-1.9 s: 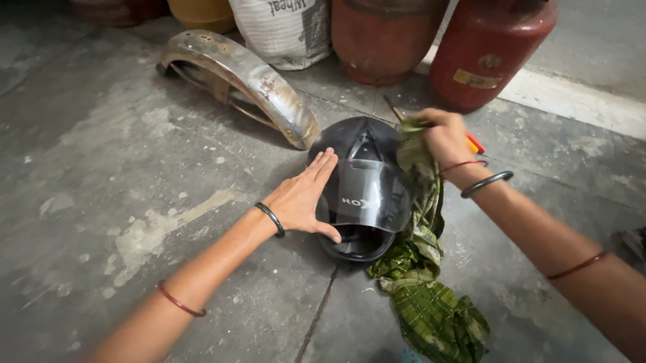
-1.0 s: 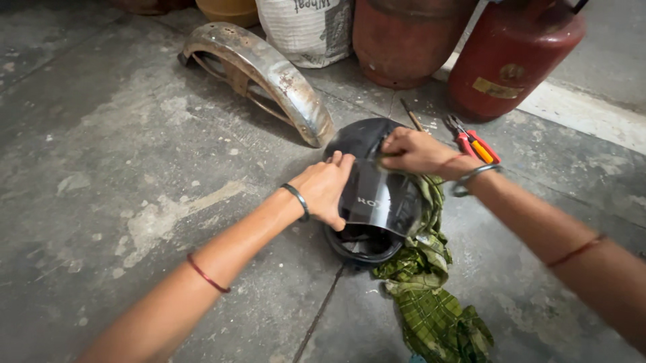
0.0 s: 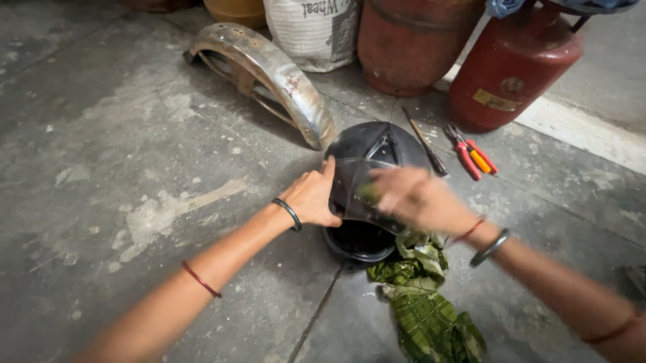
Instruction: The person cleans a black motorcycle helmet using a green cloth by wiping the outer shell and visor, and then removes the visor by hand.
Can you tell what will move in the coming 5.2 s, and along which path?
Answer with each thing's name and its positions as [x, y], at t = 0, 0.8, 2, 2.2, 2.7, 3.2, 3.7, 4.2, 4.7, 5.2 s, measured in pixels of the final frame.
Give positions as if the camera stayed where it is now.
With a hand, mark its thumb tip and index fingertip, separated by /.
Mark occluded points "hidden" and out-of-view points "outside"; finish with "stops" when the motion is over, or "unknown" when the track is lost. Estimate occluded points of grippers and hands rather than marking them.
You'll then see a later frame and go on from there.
black motorcycle helmet with clear visor: [373, 190] [368, 182] [411, 185] [421, 174] [433, 179] [416, 174] [403, 179] [412, 179] [419, 184] [415, 181]
green checked cloth: [419, 287] [403, 245] [460, 284] [464, 290] [464, 292] [458, 260] [445, 277] [449, 295] [454, 307] [456, 297]
left hand: [335, 220]/[324, 161] [333, 213]/[328, 207] [475, 234]/[474, 229] [499, 197]/[495, 196] [492, 156]/[479, 147] [430, 127]/[436, 118] [416, 132]/[417, 125] [421, 155]/[422, 139] [419, 195]/[427, 182] [410, 196]/[421, 187]
right hand: [386, 203]/[374, 186] [338, 194]/[325, 177] [530, 193]/[541, 179] [544, 228]/[540, 224] [513, 222]/[500, 199] [490, 195]/[459, 161] [417, 244]/[389, 242] [443, 234]/[437, 228] stops

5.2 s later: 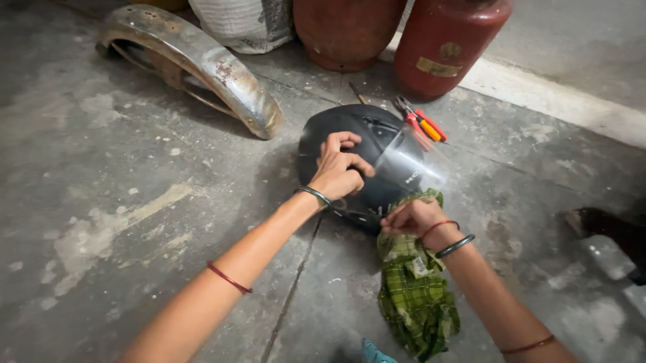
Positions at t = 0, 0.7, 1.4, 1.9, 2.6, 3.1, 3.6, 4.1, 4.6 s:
black motorcycle helmet with clear visor: [360, 168] [362, 167] [367, 169] [361, 169] [359, 161] [355, 156] [357, 157] [359, 156] [352, 159]
green checked cloth: [416, 277] [417, 277] [435, 268] [411, 265] [393, 255] [367, 240] [372, 253] [374, 238] [395, 233]
left hand: [358, 185]/[368, 174] [353, 177]/[359, 174] [400, 197]/[409, 163] [366, 151]/[367, 148] [335, 95]/[363, 108] [328, 98]/[351, 102] [337, 105]/[359, 109] [361, 107]/[365, 104] [357, 108]/[359, 100]
right hand: [398, 222]/[391, 214] [397, 224]/[389, 218] [502, 179]/[499, 174] [395, 155]/[405, 124] [341, 176]/[334, 146] [327, 156]/[350, 130] [344, 190]/[332, 173] [363, 152]/[375, 120] [407, 122]/[403, 124]

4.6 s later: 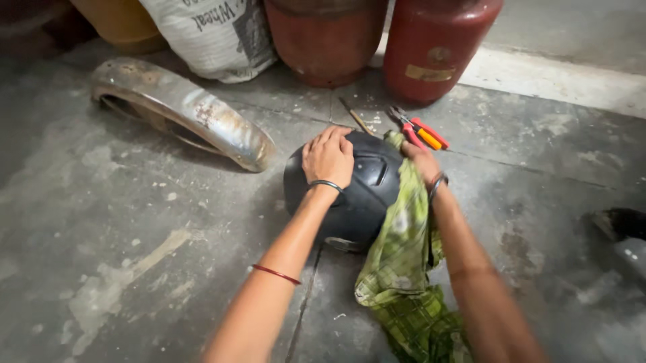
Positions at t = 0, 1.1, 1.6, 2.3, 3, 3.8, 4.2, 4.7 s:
black motorcycle helmet with clear visor: [348, 192] [367, 195] [363, 194] [364, 191] [361, 198] [332, 197] [354, 213] [358, 210]
green checked cloth: [404, 262] [436, 282] [420, 289] [419, 286] [397, 285] [402, 307] [406, 312] [412, 297]
left hand: [347, 140]/[350, 130] [352, 142]/[351, 133] [349, 142]/[349, 134] [349, 142]/[349, 133] [348, 165]/[345, 144] [274, 172]/[264, 166] [361, 192]/[302, 149] [383, 257]/[360, 147]
right hand: [406, 145]/[404, 146] [407, 188]/[410, 170] [438, 222]/[443, 205] [431, 226]/[437, 211] [430, 196]/[423, 200] [405, 189]/[392, 207] [412, 243]/[390, 246] [486, 213]/[469, 216]

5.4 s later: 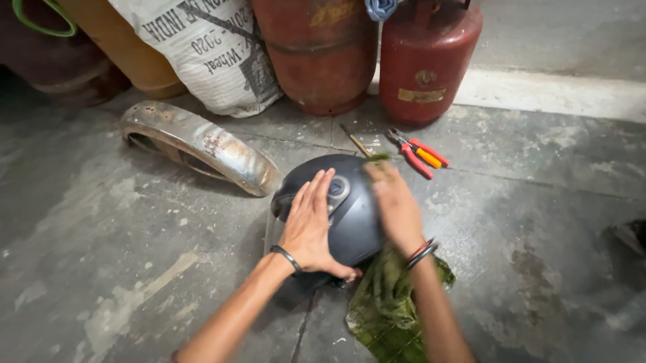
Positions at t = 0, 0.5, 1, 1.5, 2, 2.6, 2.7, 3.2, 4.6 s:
black motorcycle helmet with clear visor: [331, 217] [340, 219] [359, 206] [373, 202] [392, 208] [388, 204] [386, 206] [373, 207] [381, 207]
green checked cloth: [392, 292] [389, 298] [424, 306] [412, 312] [369, 272] [431, 307] [446, 292] [422, 323] [422, 323]
left hand: [353, 273]/[329, 173] [368, 255]/[352, 171] [405, 199]/[368, 136] [433, 203]/[403, 135] [458, 178]/[405, 145] [428, 166]/[412, 130] [427, 165]/[410, 130] [399, 157]/[380, 124] [386, 143]/[392, 126]
right hand: [373, 190]/[368, 174] [402, 176]/[391, 180] [400, 246]/[425, 221] [355, 278]/[370, 241] [379, 204]/[376, 191] [448, 279]/[451, 258] [454, 264]/[456, 241] [402, 258]/[381, 232] [400, 171]/[414, 140]

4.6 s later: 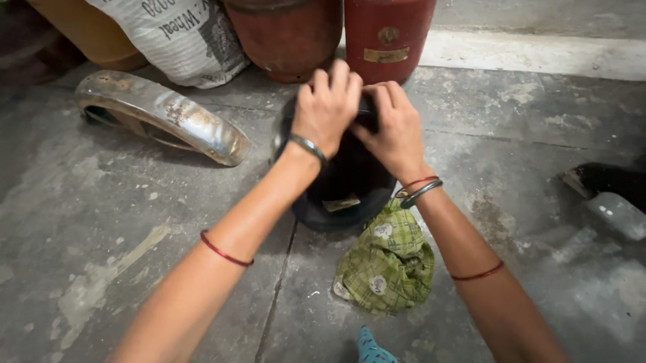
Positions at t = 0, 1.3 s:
black motorcycle helmet with clear visor: [338, 161] [307, 149]
green checked cloth: [386, 262] [366, 198]
left hand: [340, 98]/[344, 78] [264, 92]/[263, 90]
right hand: [355, 124]/[364, 89] [274, 168]/[266, 140]

